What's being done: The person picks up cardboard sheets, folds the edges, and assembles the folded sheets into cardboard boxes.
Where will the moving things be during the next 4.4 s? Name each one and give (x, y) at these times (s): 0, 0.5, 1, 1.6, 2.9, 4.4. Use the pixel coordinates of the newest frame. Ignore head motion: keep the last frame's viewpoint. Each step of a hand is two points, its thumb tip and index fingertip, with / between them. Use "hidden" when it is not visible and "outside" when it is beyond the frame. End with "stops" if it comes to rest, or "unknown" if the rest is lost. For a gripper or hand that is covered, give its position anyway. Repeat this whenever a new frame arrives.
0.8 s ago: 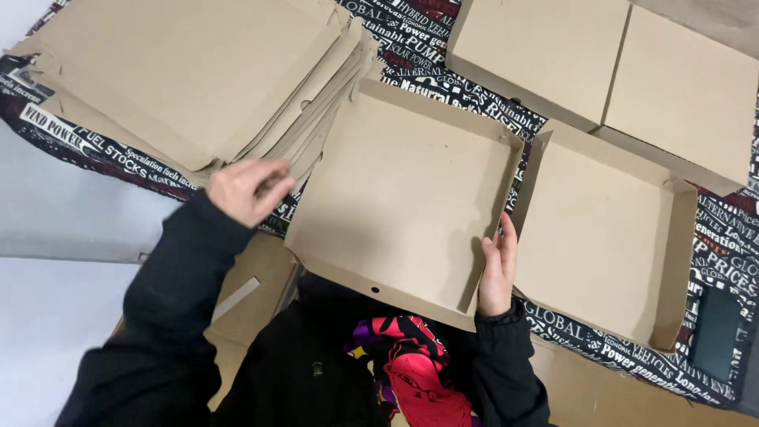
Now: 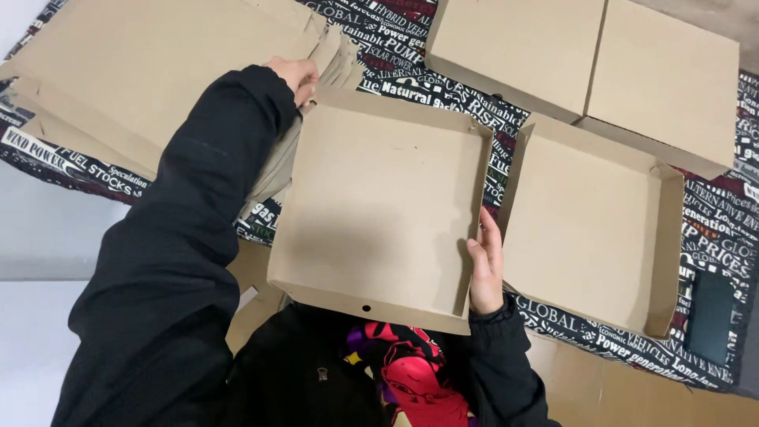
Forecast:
left hand: (309, 89)/(309, 90) (313, 77)/(309, 84) (319, 77)/(311, 84) (326, 90)/(326, 84) (319, 108)/(335, 89) (273, 219)/(257, 200)
right hand: (472, 244)/(483, 211) (473, 243)/(486, 212) (473, 243)/(486, 211) (473, 243)/(486, 211) (472, 244)/(485, 211) (597, 311)/(570, 325)

